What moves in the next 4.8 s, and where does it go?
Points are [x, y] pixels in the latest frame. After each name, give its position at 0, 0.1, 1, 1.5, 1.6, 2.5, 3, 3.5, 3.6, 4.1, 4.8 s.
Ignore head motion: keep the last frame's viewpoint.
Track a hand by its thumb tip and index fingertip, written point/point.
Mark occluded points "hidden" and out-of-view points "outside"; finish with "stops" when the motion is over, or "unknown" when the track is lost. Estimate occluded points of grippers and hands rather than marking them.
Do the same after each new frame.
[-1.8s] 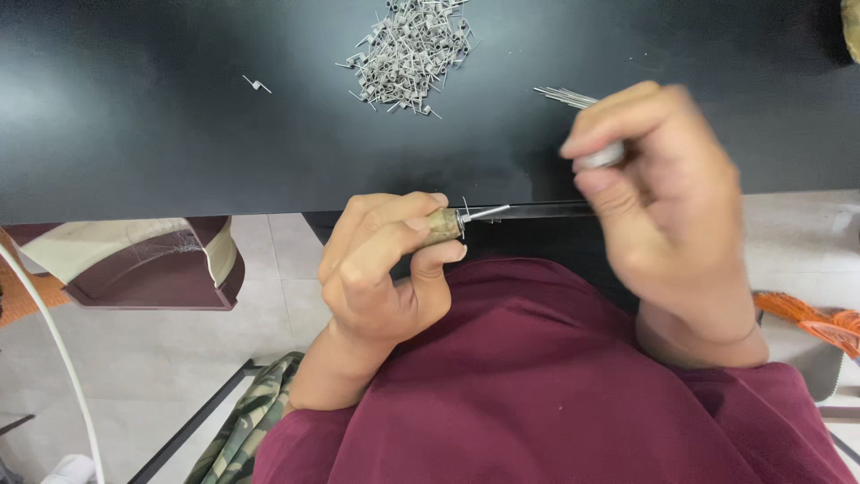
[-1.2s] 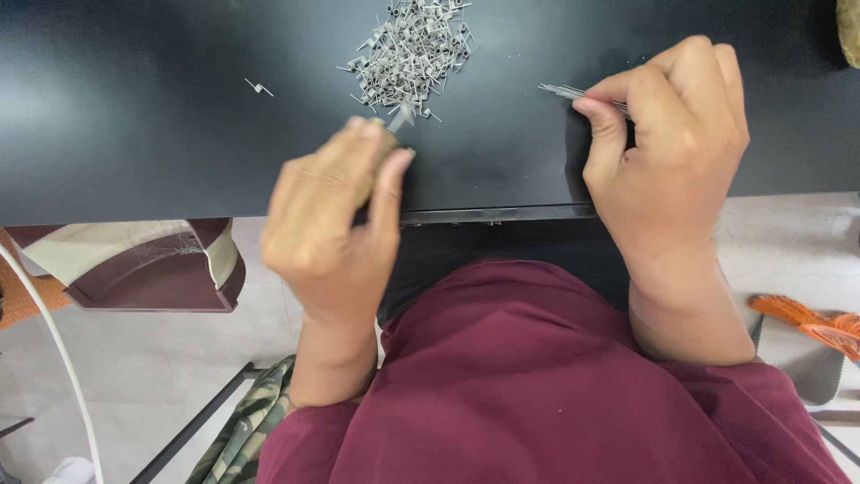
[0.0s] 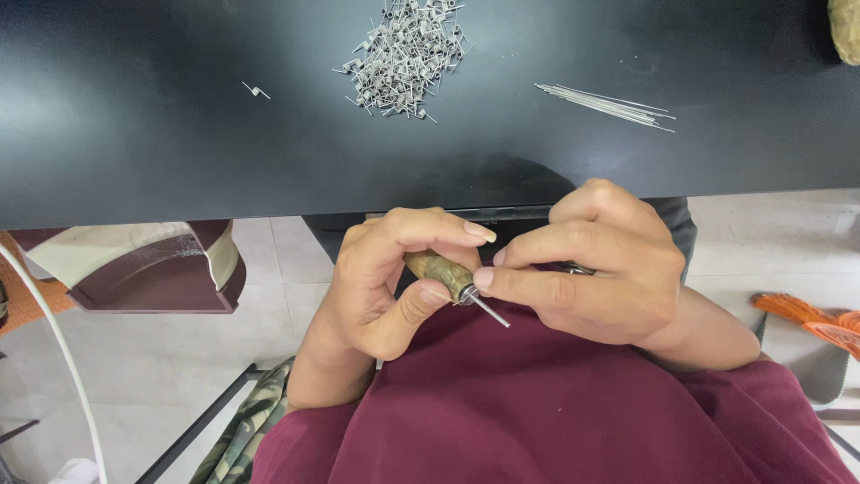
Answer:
wooden-handled mandrel tool: [449, 277] [449, 276] [451, 245] [448, 246] [452, 248] [429, 238] [429, 237] [433, 234] [451, 236] [436, 206] [356, 157]
black cylindrical winding tool: [578, 269] [579, 271] [497, 237] [497, 238] [500, 239] [490, 223] [491, 222] [501, 216] [504, 223] [526, 184] hidden
thin wire for a spring: [472, 292] [472, 291] [478, 199] [472, 279] [466, 218] [465, 246] [469, 239] [472, 232] [475, 235] [461, 197] hidden
left hand: [441, 285]/[478, 235] [441, 285]/[476, 239] [451, 253]/[474, 221] [445, 242]/[434, 254] [455, 246]/[440, 259] [431, 215]/[466, 207] [433, 208]/[471, 203] [443, 215]/[473, 202] [448, 243]/[467, 212] [434, 216]/[414, 214] [354, 151]/[343, 116]
right hand: [507, 253]/[479, 277] [500, 263]/[479, 275] [503, 236]/[492, 246] [505, 226]/[502, 221] [519, 261]/[516, 225] [514, 212]/[505, 221] [480, 240]/[496, 216] [487, 248]/[495, 191] [504, 236]/[500, 209] [531, 179]/[489, 148] [586, 77]/[598, 107]

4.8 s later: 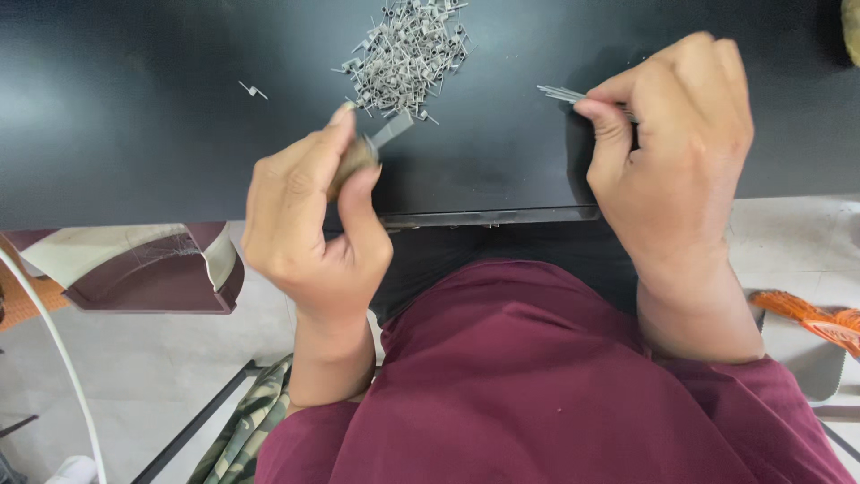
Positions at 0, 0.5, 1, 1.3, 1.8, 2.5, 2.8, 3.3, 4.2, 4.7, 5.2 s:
wooden-handled mandrel tool: [356, 160] [454, 260] [457, 275] [455, 275] [437, 242] [472, 261] [463, 256] [459, 247] [446, 241] [441, 245] [460, 235]
black cylindrical winding tool: hidden hidden [577, 259] [581, 266] [527, 222] [513, 249] [514, 249] [505, 242] [513, 225] stops
thin wire for a spring: hidden [502, 259] [483, 287] [478, 290] [457, 178] [497, 289] [475, 207] [482, 284] [487, 240] [488, 242] [485, 227]
left hand: [354, 154]/[342, 118] [446, 265]/[484, 221] [456, 284]/[492, 231] [455, 287]/[489, 237] [426, 242]/[457, 209] [469, 267]/[489, 228] [459, 253]/[452, 277] [455, 253]/[463, 247] [440, 219]/[490, 211] [450, 224]/[494, 215] [420, 228]/[447, 280]
right hand: [592, 76]/[604, 107] [512, 233]/[514, 249] [511, 240]/[487, 277] [499, 256]/[490, 277] [529, 224]/[539, 225] [527, 251]/[532, 257] [531, 279]/[517, 225] [519, 213]/[519, 215] [536, 227]/[507, 223] [534, 194]/[551, 257] [528, 210]/[536, 253]

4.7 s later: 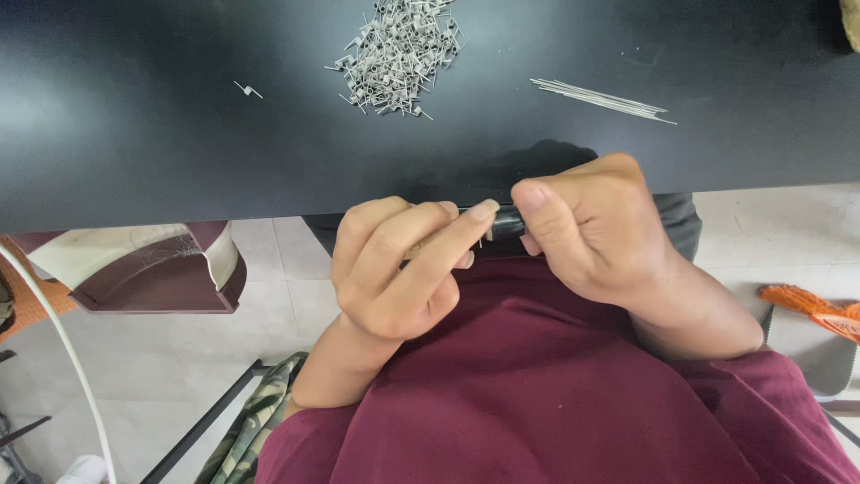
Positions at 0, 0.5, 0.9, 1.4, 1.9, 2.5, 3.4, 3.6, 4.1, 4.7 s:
wooden-handled mandrel tool: [433, 242] [453, 231] [431, 209] [352, 134] [439, 248] [448, 271] [431, 232] [445, 244] [450, 247] [452, 236]
black cylindrical winding tool: [508, 223] [504, 221] [574, 160] hidden hidden [573, 270] [517, 211] [496, 233] [496, 240] [497, 231]
thin wire for a spring: [481, 238] [478, 223] [457, 199] hidden hidden hidden hidden hidden hidden hidden
thin wire for a spring: hidden hidden hidden hidden [502, 228] [471, 287] [452, 179] [477, 194] [485, 301] [472, 266]
left hand: [442, 220]/[485, 211] [413, 226]/[440, 277] [435, 222]/[405, 214] [371, 125]/[348, 119] [428, 258]/[461, 205] [445, 285]/[481, 229] [422, 237]/[448, 198] [444, 244]/[467, 216] [451, 256]/[441, 253] [442, 244]/[444, 237]
right hand: [525, 190]/[545, 253] [518, 206]/[530, 249] [554, 156]/[543, 152] [574, 77]/[582, 111] [514, 184]/[505, 218] [493, 262]/[483, 270] [524, 201]/[514, 222] [506, 251]/[493, 250] [525, 215]/[509, 225] [502, 226]/[508, 208]

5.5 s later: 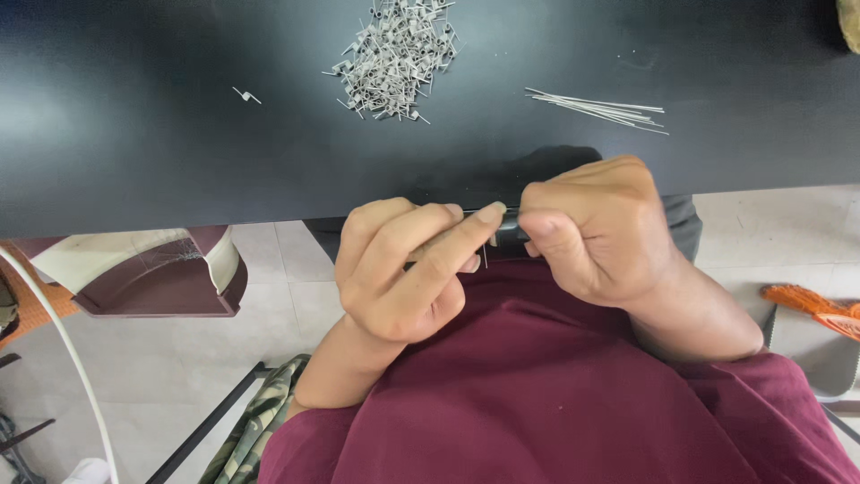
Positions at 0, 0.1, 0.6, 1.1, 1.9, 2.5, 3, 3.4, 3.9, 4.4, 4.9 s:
wooden-handled mandrel tool: [437, 242] [433, 238] [436, 238] [455, 235] [350, 134] [439, 257] [447, 274] [445, 268] [423, 228] [447, 250] [453, 252]
black cylindrical winding tool: [511, 229] [510, 219] [512, 224] [510, 226] hidden hidden [573, 265] [577, 270] [522, 197] [492, 240] [499, 240]
thin wire for a spring: [485, 250] [480, 244] [484, 242] [484, 228] hidden hidden hidden hidden hidden hidden hidden
thin wire for a spring: hidden hidden hidden hidden hidden [502, 231] [471, 290] [471, 282] [436, 171] [476, 201] [469, 244]
left hand: [441, 213]/[492, 215] [440, 216]/[484, 203] [449, 212]/[490, 207] [437, 257]/[451, 282] [375, 132]/[347, 127] [428, 270]/[459, 220] [444, 288]/[480, 238] [450, 281]/[476, 235] [409, 226]/[441, 194] [441, 256]/[467, 218] [451, 248]/[453, 257]
right hand: [540, 214]/[550, 254] [511, 262]/[491, 182] [543, 231]/[556, 246] [521, 224]/[512, 250] [579, 84]/[583, 111] [516, 207]/[509, 216] [502, 245]/[483, 276] [489, 259]/[480, 264] [518, 199]/[531, 196] [523, 254]/[500, 248] [520, 256]/[534, 240]

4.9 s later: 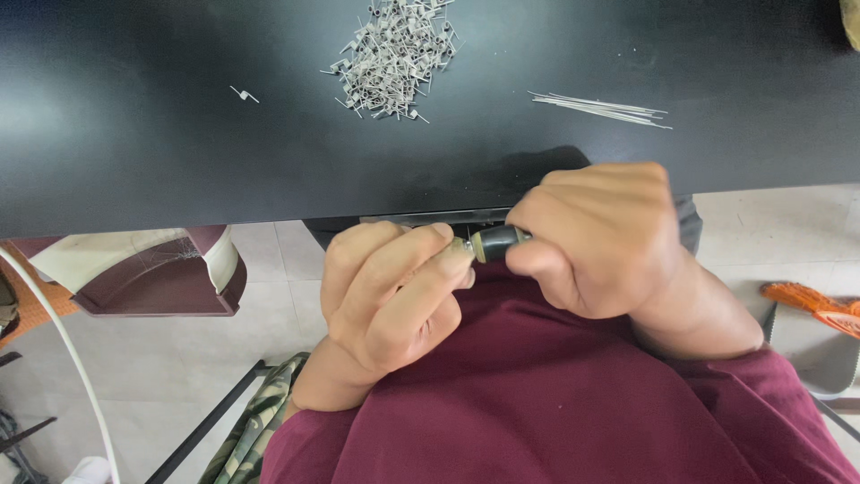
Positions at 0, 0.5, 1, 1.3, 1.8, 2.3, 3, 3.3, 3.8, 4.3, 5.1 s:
wooden-handled mandrel tool: [453, 254] [447, 242] [445, 242] [435, 244] [434, 240] [457, 229] [347, 157] [404, 212] [443, 249] [451, 275] [426, 242]
black cylindrical winding tool: [500, 242] [495, 234] [493, 234] [507, 229] [503, 225] [505, 217] hidden hidden hidden hidden [529, 210]
thin wire for a spring: [469, 246] [459, 206] [460, 229] [474, 248] [477, 240] [479, 220] hidden hidden hidden hidden hidden
thin wire for a spring: hidden hidden hidden hidden hidden hidden hidden hidden [497, 225] [478, 287] [438, 179]
left hand: [451, 251]/[453, 259] [443, 239]/[439, 253] [435, 247]/[440, 244] [425, 223]/[475, 214] [422, 219]/[480, 208] [456, 218]/[448, 256] [347, 156]/[338, 131] [400, 224]/[408, 169] [439, 258]/[464, 211] [447, 288]/[483, 235] [410, 245]/[439, 209]
right hand: [520, 259]/[534, 242] [512, 255]/[513, 221] [498, 252]/[499, 208] [514, 263]/[486, 196] [531, 206]/[554, 245] [512, 215]/[501, 231] [565, 72]/[592, 111] [565, 70]/[589, 110] [508, 200]/[507, 214] [501, 249]/[483, 283] [538, 206]/[528, 199]

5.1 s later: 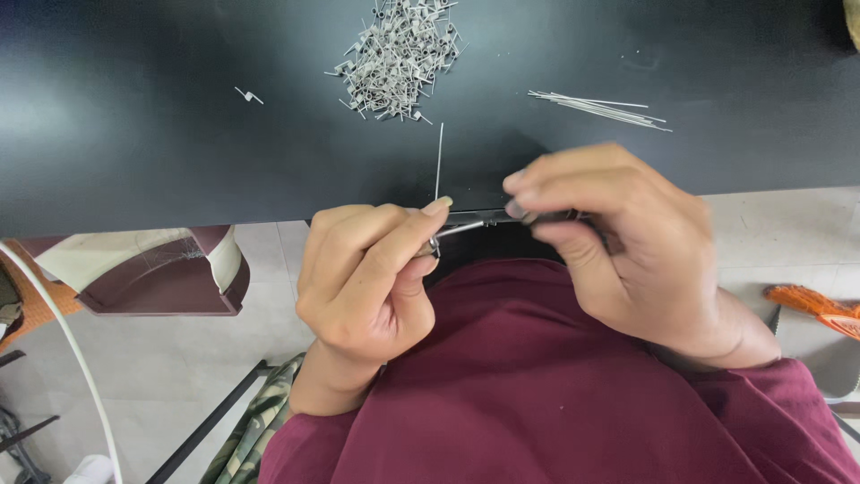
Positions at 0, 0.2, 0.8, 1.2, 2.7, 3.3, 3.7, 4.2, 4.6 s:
wooden-handled mandrel tool: [426, 243] [435, 249] [456, 259] [454, 254] [446, 242] [452, 227] [435, 209] [340, 158] [400, 216]
black cylindrical winding tool: [529, 211] [518, 224] [498, 250] [502, 246] [491, 224] [501, 211] [513, 189] hidden hidden
thin wire for a spring: [438, 180] [451, 190] [484, 216] [464, 209] [468, 243] [471, 220] [464, 198] hidden hidden
left hand: [411, 245]/[440, 210] [421, 255]/[451, 214] [452, 263]/[478, 228] [454, 246]/[449, 267] [424, 219]/[463, 212] [442, 225]/[439, 235] [443, 225]/[414, 193] [345, 149]/[329, 133] [398, 224]/[414, 186]
right hand: [539, 208]/[529, 200] [526, 212]/[511, 237] [521, 265]/[510, 256] [514, 274]/[508, 223] [518, 197]/[506, 224] [503, 224]/[500, 210] [507, 190]/[476, 151] [579, 91]/[593, 115] [582, 78]/[592, 113]

